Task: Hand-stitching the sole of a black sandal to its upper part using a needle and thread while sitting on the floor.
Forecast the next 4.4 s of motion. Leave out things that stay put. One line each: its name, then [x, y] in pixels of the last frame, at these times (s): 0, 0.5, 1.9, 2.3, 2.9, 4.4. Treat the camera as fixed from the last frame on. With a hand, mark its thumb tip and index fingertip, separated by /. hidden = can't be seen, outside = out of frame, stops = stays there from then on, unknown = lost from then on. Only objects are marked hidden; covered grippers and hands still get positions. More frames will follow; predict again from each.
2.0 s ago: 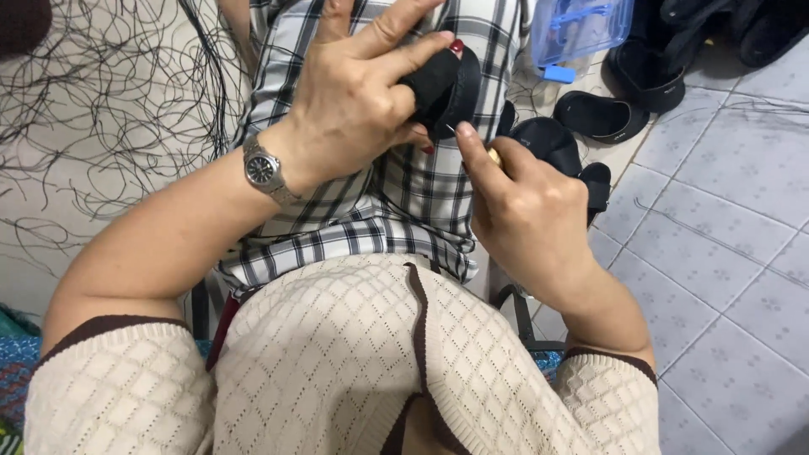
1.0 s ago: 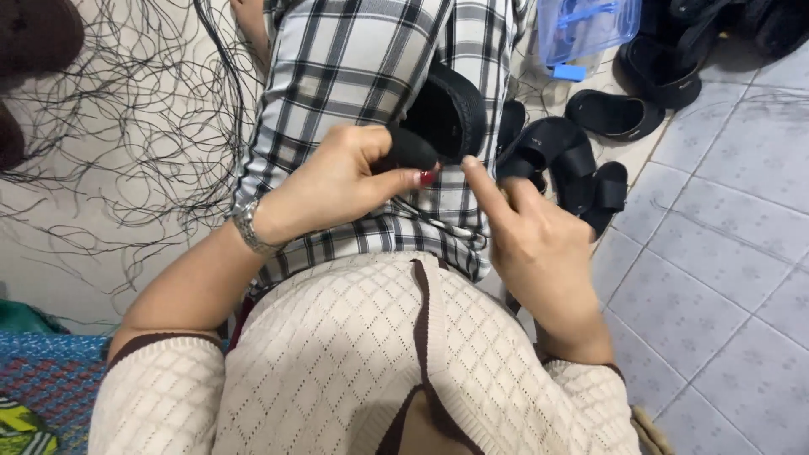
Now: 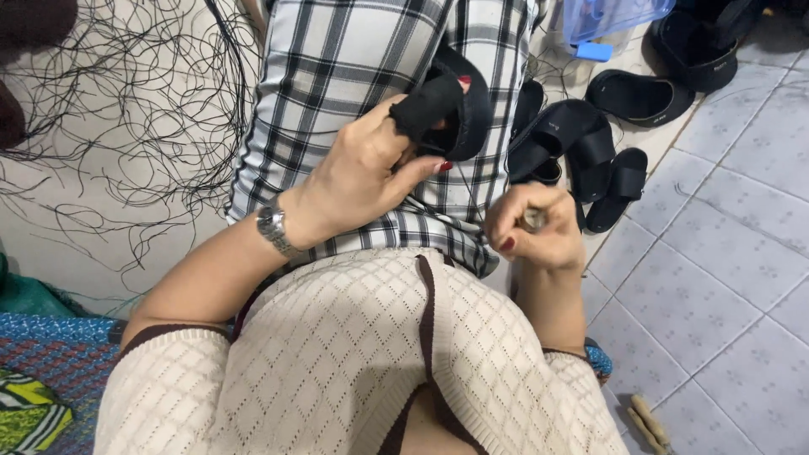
wooden-handled stitching awl: [531, 219] [557, 200] [495, 177] [501, 178] [514, 180] [476, 172]
black stitching thread: [470, 190] [494, 183] [452, 144] [417, 234] hidden [446, 165]
left hand: [447, 157]/[428, 151] [432, 141]/[425, 145] [430, 129]/[418, 135] [406, 145]/[393, 141] [435, 157]/[431, 99] [415, 171]/[426, 153]
right hand: [498, 236]/[503, 237] [514, 208]/[519, 213] [461, 161]/[465, 173] [462, 309]/[425, 298] [512, 188]/[475, 140] [479, 176]/[473, 165]

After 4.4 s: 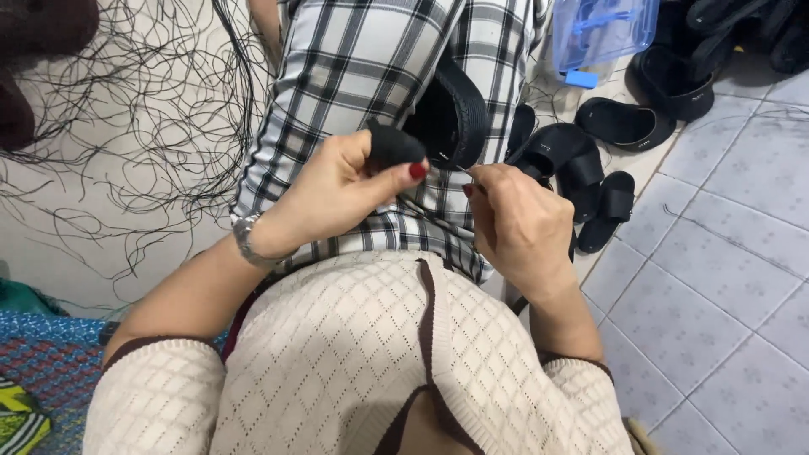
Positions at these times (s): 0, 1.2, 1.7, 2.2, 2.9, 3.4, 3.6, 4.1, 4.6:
wooden-handled stitching awl: [473, 176] [520, 218] [515, 210] [511, 202] [510, 195] [510, 189] [511, 199] [486, 167] [480, 198]
black stitching thread: [445, 168] [465, 198] [459, 191] [454, 185] [421, 270] hidden hidden hidden [441, 178]
left hand: [415, 173]/[426, 156] [447, 172]/[429, 166] [388, 147]/[395, 111] [413, 169]/[398, 174] [422, 176]/[386, 166] [399, 151]/[337, 127] [441, 165]/[447, 110] [445, 145]/[443, 107] [418, 192]/[392, 192]
right hand: [476, 180]/[470, 169] [485, 217]/[491, 219] [498, 186]/[501, 183] [483, 193]/[497, 171] [452, 297]/[427, 288] [499, 194]/[471, 160] [507, 205]/[475, 160] [480, 181]/[464, 153] [482, 195]/[479, 178]

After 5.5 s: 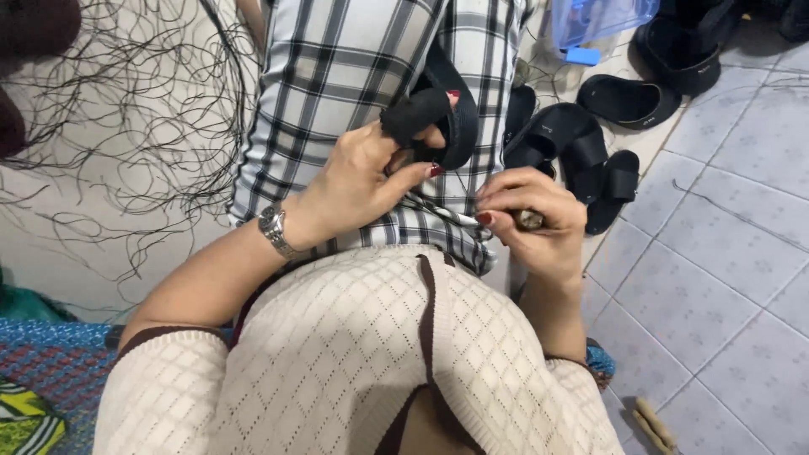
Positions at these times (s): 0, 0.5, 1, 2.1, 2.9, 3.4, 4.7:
wooden-handled stitching awl: [525, 220] [516, 200] [789, 234] hidden [508, 194] [483, 164] [489, 188]
black stitching thread: [463, 192] [458, 186] [707, 195] hidden hidden hidden [442, 174]
left hand: [437, 171]/[416, 172] [427, 166]/[410, 168] [144, 21]/[124, 48] [431, 177]/[385, 178] [444, 167]/[430, 116] [440, 158]/[426, 123] [418, 181]/[420, 169]
right hand: [478, 216]/[480, 208] [486, 206]/[478, 200] [781, 195]/[792, 198] [448, 256]/[430, 241] [506, 207]/[469, 157] [481, 180]/[463, 153] [498, 203]/[475, 171]

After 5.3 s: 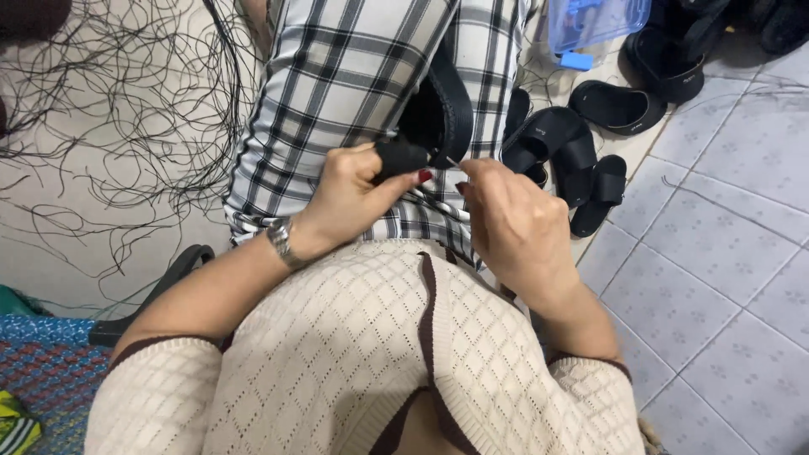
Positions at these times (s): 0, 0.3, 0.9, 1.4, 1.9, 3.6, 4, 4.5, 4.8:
black sandal: [441, 106] [441, 106] [445, 107] [445, 102] [445, 102] [445, 102] [444, 104] [457, 94] [451, 99]
wooden-handled stitching awl: [463, 169] [465, 172] [519, 204] [488, 219] [746, 198] [498, 175] [500, 185] [484, 158] [480, 179]
black stitching thread: [440, 159] [445, 166] [459, 191] [432, 196] [670, 181] hidden hidden hidden hidden
left hand: [419, 175]/[423, 166] [418, 182]/[426, 167] [434, 173]/[419, 166] [412, 171]/[409, 163] [118, 33]/[90, 47] [149, 20]/[111, 59] [437, 164]/[440, 111] [461, 123]/[438, 117] [428, 169]/[391, 174]
right hand: [475, 181]/[465, 158] [475, 182]/[462, 162] [472, 211]/[478, 212] [466, 215]/[455, 203] [740, 169]/[763, 162] [491, 190]/[473, 156] [495, 193]/[467, 158] [493, 168]/[481, 143] [481, 180]/[479, 159]

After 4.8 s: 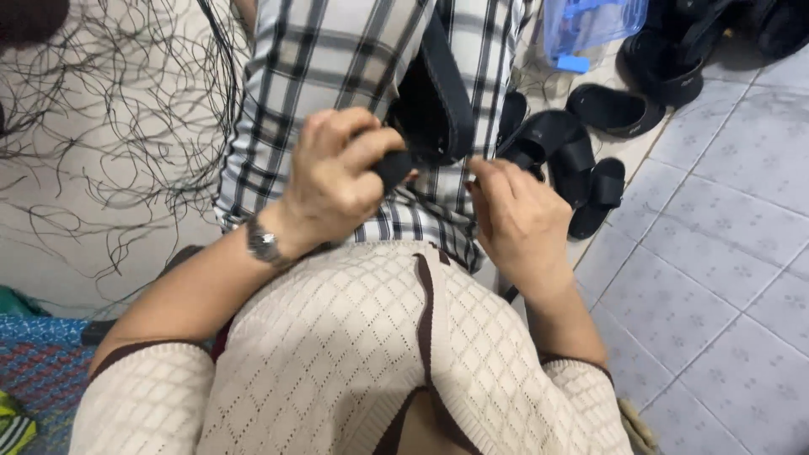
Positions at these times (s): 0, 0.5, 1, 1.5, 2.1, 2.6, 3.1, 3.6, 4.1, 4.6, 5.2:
wooden-handled stitching awl: [475, 179] [515, 198] [469, 168] [472, 174] [518, 209] [510, 196] [751, 208] [487, 192] [466, 240] [502, 182] [483, 169]
black stitching thread: hidden hidden hidden [436, 156] [458, 189] [457, 182] [683, 194] [442, 178] hidden hidden hidden
left hand: [423, 169]/[386, 174] [401, 199]/[350, 186] [434, 139]/[410, 142] [414, 167]/[419, 143] [437, 169]/[428, 157] [422, 171]/[418, 163] [140, 7]/[123, 53] [410, 156]/[383, 174] [425, 170]/[381, 170] [325, 109]/[245, 65] [455, 150]/[408, 138]
right hand: [476, 180]/[474, 159] [505, 219]/[491, 173] [474, 177]/[471, 155] [472, 175]/[469, 162] [473, 208]/[477, 200] [481, 200]/[473, 196] [745, 167]/[753, 163] [451, 178]/[455, 187] [443, 242]/[430, 234] [492, 192]/[464, 156] [484, 185]/[457, 156]

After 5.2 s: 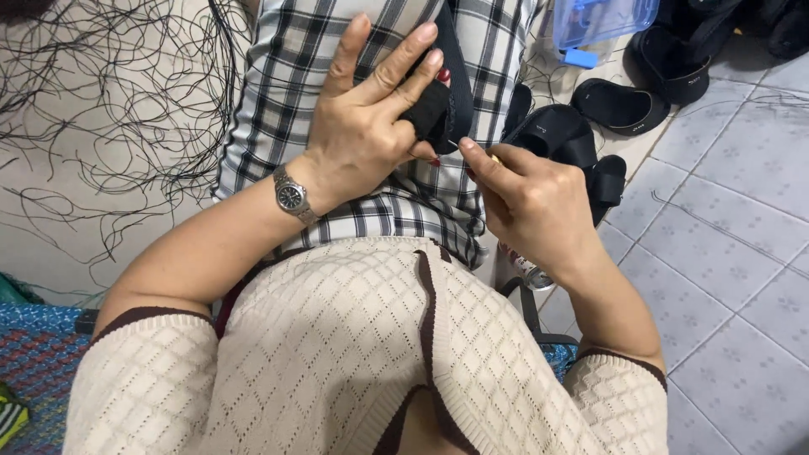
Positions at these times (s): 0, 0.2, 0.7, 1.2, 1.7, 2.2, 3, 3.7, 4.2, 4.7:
wooden-handled stitching awl: [490, 158] [479, 148] [472, 161] [531, 211] [509, 198] [539, 193] [716, 208] [492, 160] [493, 174] [491, 169]
black stitching thread: hidden hidden [450, 153] [469, 181] [461, 175] [475, 174] hidden hidden [440, 148] hidden
left hand: [462, 138]/[415, 124] [461, 136]/[418, 113] [402, 172]/[432, 152] [418, 170]/[428, 161] [419, 167]/[403, 158] [438, 170]/[433, 154] [164, 31]/[162, 8] [414, 170]/[380, 177] [419, 113]/[396, 132] [170, 20]/[131, 37]
right hand: [490, 175]/[465, 143] [476, 158]/[464, 138] [477, 169]/[471, 158] [537, 225]/[498, 185] [467, 193]/[472, 192] [490, 183]/[519, 209] [692, 168]/[689, 181] [451, 151]/[468, 115] [450, 165]/[453, 175] [489, 184]/[467, 151]

